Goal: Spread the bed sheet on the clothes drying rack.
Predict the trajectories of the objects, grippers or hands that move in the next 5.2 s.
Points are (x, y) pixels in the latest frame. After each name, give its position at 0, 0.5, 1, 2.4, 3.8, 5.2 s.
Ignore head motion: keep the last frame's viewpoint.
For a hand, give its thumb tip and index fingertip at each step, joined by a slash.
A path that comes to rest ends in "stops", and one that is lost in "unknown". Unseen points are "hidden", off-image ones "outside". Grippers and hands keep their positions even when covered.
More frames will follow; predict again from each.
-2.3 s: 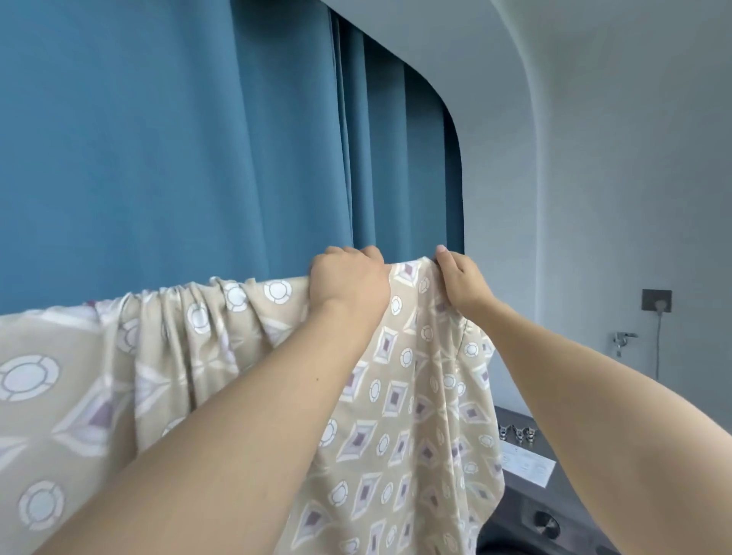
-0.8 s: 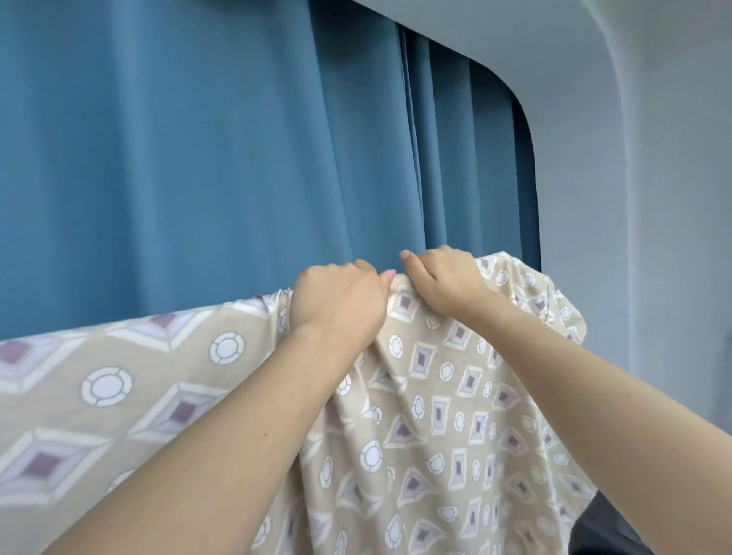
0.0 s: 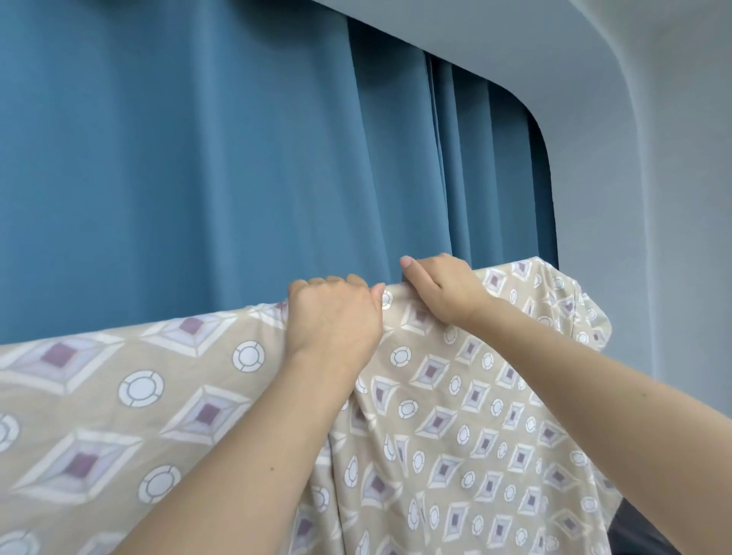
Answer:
beige patterned bed sheet: (355, 435) (313, 468) (249, 493) outside hidden hidden
left hand: (377, 278)/(344, 292) (301, 287)/(272, 313) (284, 284)/(259, 311) outside unknown
right hand: (407, 259)/(428, 290) (394, 264)/(419, 293) (344, 279)/(374, 309) (123, 298)/(176, 350) outside unknown

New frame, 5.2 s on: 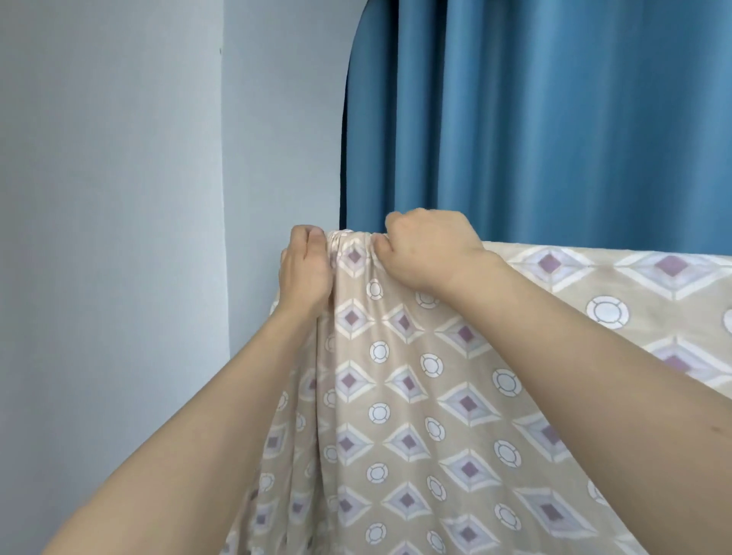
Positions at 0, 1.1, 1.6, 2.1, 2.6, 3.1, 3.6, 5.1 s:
beige patterned bed sheet: (457, 412) (441, 416) (447, 470) (421, 502) (435, 529) (454, 449) (494, 451) (694, 491)
left hand: (315, 234)/(328, 242) (304, 319)/(314, 298) (278, 492)/(285, 477) (229, 493)/(241, 486) (198, 477)/(195, 482) (206, 463)/(204, 470) (306, 275)/(307, 267) outside
right hand: (381, 224)/(402, 237) (371, 243)/(393, 246) (295, 401)/(276, 351) (291, 434)/(280, 387) (317, 451)/(295, 401) (353, 440)/(335, 386) (398, 352)/(384, 289) outside

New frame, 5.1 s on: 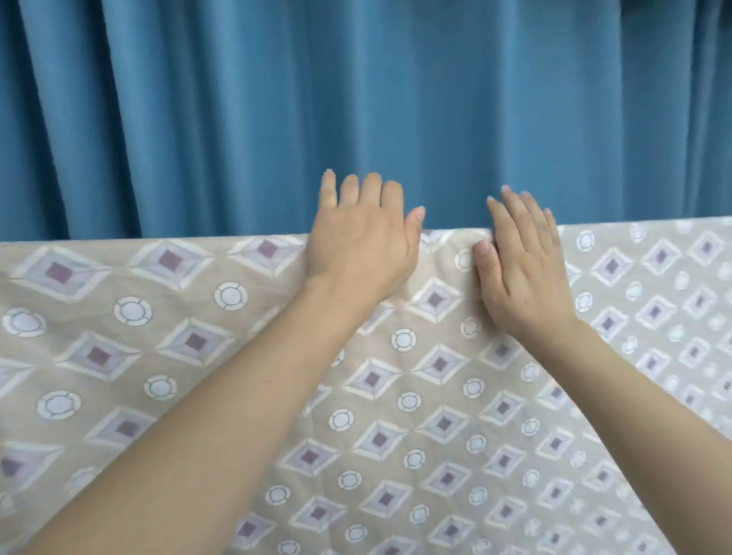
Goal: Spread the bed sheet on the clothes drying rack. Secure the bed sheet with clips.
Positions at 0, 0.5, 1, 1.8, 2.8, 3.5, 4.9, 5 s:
beige patterned bed sheet: (389, 406) (529, 399) stops
left hand: (411, 210)/(376, 210) (634, 226)/(607, 182) outside outside outside outside outside outside
right hand: (487, 237)/(495, 203) (699, 258)/(717, 221) outside outside outside outside outside outside

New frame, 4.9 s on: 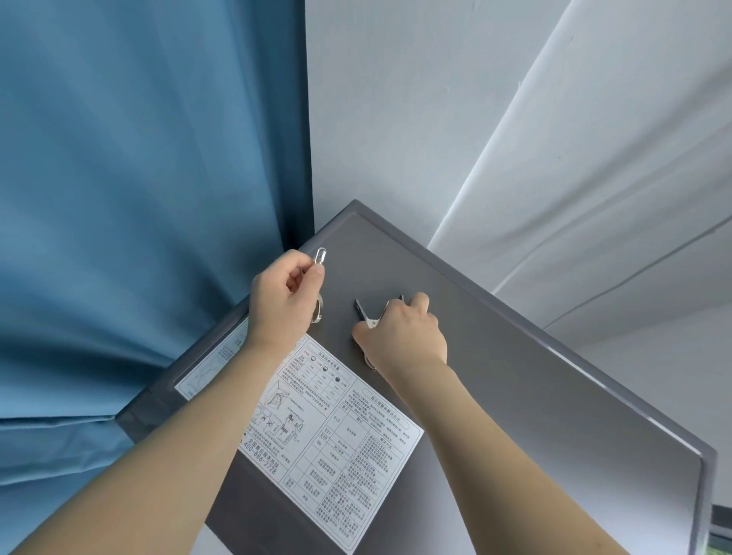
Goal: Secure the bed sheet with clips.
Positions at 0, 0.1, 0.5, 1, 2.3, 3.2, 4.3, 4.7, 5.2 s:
metal spring clip: (318, 286) (320, 287) (314, 305) (205, 545) hidden hidden hidden hidden hidden
metal spring clip: (368, 325) (369, 324) (381, 328) (414, 541) hidden hidden hidden hidden hidden
metal spring clip: (400, 304) (400, 304) (397, 314) (434, 472) hidden hidden hidden hidden hidden
left hand: (318, 265)/(319, 280) (318, 266)/(320, 282) (319, 267)/(306, 303) (166, 534)/(194, 544) unknown
right hand: (367, 318)/(389, 325) (372, 319)/(390, 325) (381, 322)/(381, 356) (390, 479)/outside unknown

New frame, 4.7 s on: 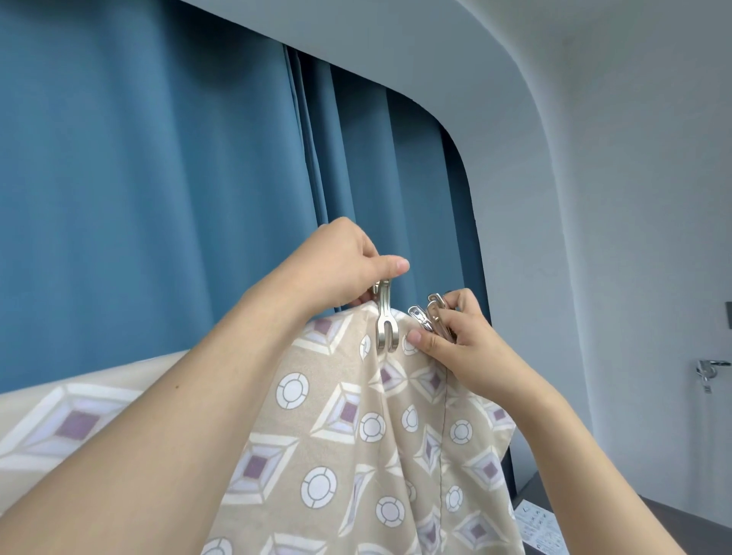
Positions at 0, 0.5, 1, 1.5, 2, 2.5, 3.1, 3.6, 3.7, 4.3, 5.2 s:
metal spring clip: (385, 317) (383, 308) (379, 308) (395, 295) (395, 295) (395, 295) (395, 295) (395, 295) (395, 295) hidden hidden
metal spring clip: (422, 320) (420, 323) (442, 313) (394, 327) (230, 356) outside hidden hidden hidden hidden hidden
metal spring clip: (439, 312) (437, 317) (463, 310) (437, 310) (293, 323) outside outside outside outside outside hidden
left hand: (408, 260)/(381, 283) (423, 267)/(386, 278) (417, 273)/(369, 284) (297, 312)/(291, 325) (105, 355)/(118, 347) outside unknown
right hand: (409, 330)/(439, 350) (407, 330)/(440, 351) (432, 319)/(456, 348) (382, 338)/(402, 375) (206, 366)/(253, 391) outside outside unknown

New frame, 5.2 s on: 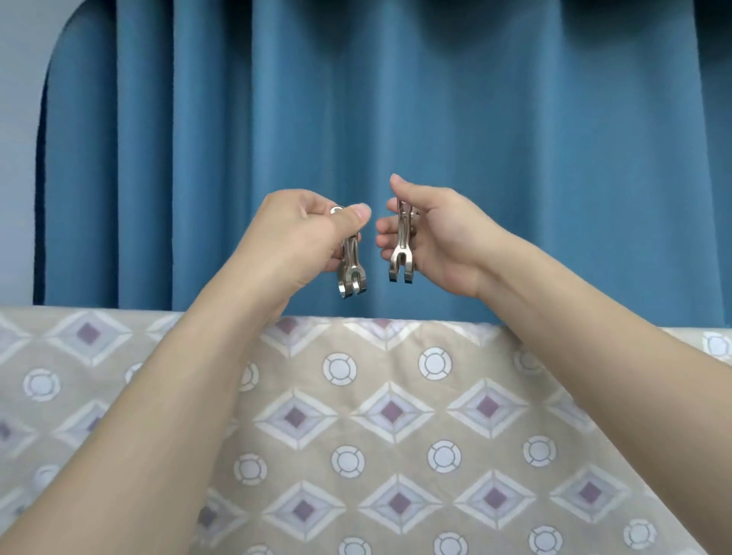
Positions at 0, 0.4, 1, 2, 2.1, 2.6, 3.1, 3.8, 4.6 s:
beige patterned bed sheet: (366, 441) (366, 441) (366, 441) (366, 441) (366, 441) (366, 441) (366, 441) (80, 477) (116, 479)
metal spring clip: (350, 256) (211, 268) outside outside outside outside outside outside outside
metal spring clip: (403, 243) (308, 255) (112, 246) outside outside outside outside outside outside
left hand: (365, 203)/(352, 223) (209, 211)/(210, 233) outside outside outside outside outside outside outside
right hand: (387, 181)/(386, 209) (269, 180)/(284, 209) (75, 160)/(69, 206) outside outside outside outside outside outside

